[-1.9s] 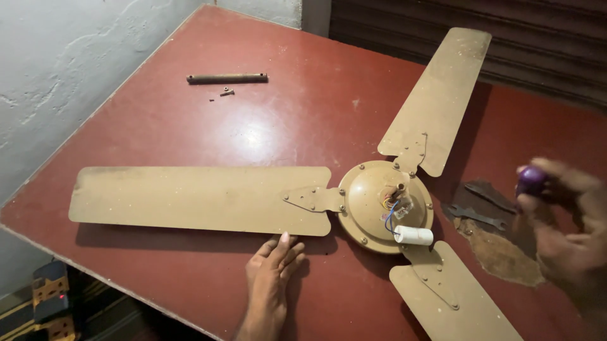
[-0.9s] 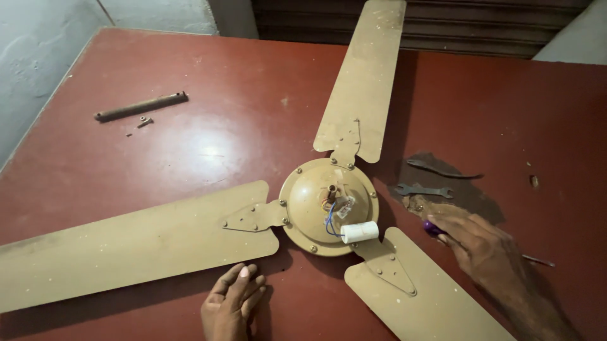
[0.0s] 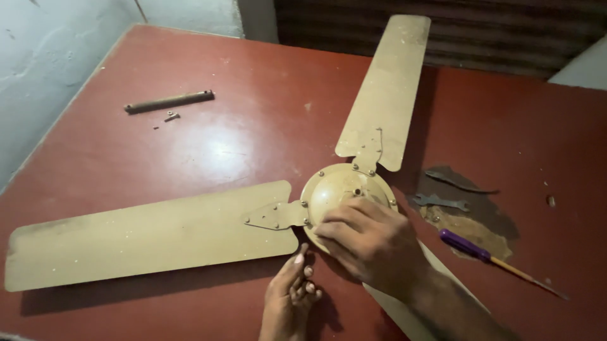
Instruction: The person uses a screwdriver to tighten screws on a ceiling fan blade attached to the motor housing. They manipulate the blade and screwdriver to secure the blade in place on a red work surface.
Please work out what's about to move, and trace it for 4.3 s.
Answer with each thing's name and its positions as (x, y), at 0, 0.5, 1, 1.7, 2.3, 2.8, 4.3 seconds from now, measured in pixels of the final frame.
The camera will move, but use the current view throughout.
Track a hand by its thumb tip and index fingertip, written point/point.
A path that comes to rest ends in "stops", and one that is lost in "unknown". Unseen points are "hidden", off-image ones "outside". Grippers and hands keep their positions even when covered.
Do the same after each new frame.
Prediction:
small blade screw: (306, 222) (309, 219) (309, 222) (307, 220) (322, 239) (293, 276) (267, 261)
left hand: (297, 259)/(307, 248) (301, 243)/(303, 249) (304, 247)/(304, 255) (306, 254)/(309, 248) (246, 277)/(281, 254) (195, 279)/(268, 211) (185, 259)/(238, 205)
right hand: (323, 240)/(326, 229) (310, 230)/(312, 211) (307, 222)/(311, 216) (308, 223)/(308, 213) (324, 247)/(321, 236) (294, 286)/(295, 267) (309, 221)/(313, 202)

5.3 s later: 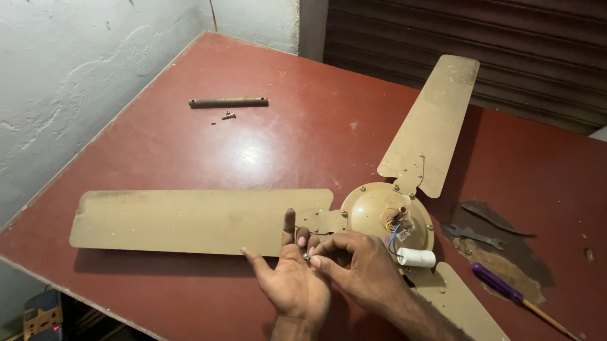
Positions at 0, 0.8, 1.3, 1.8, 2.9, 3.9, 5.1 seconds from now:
small blade screw: hidden hidden hidden hidden (316, 265) hidden (318, 277)
left hand: (240, 248)/(295, 212) (243, 254)/(301, 218) (244, 251)/(300, 214) (242, 249)/(298, 210) (241, 242)/(297, 191) stops
right hand: (314, 262)/(316, 254) (312, 265)/(318, 262) (314, 269)/(311, 253) (314, 268)/(312, 252) (322, 276)/(319, 254) (320, 270)/(323, 253) (328, 297)/(330, 281)

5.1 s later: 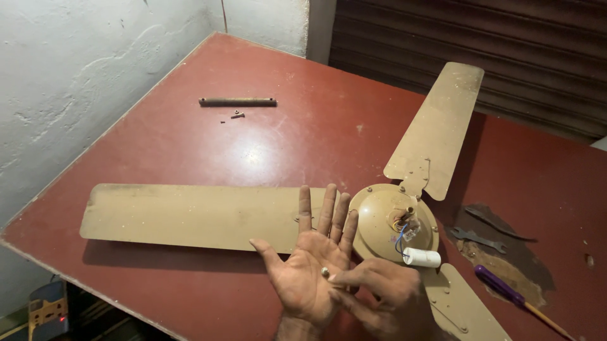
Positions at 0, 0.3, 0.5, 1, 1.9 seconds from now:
small blade screw: (325, 273) (327, 274) (325, 271) (317, 219) hidden
left hand: (245, 238)/(308, 185) (247, 237)/(312, 185) (246, 236)/(310, 185) (237, 216)/(285, 179) (252, 147)/(213, 119)
right hand: (334, 293)/(337, 277) (334, 281)/(333, 260) (332, 280)/(331, 264) (322, 225)/(325, 211) (273, 121)/(276, 119)

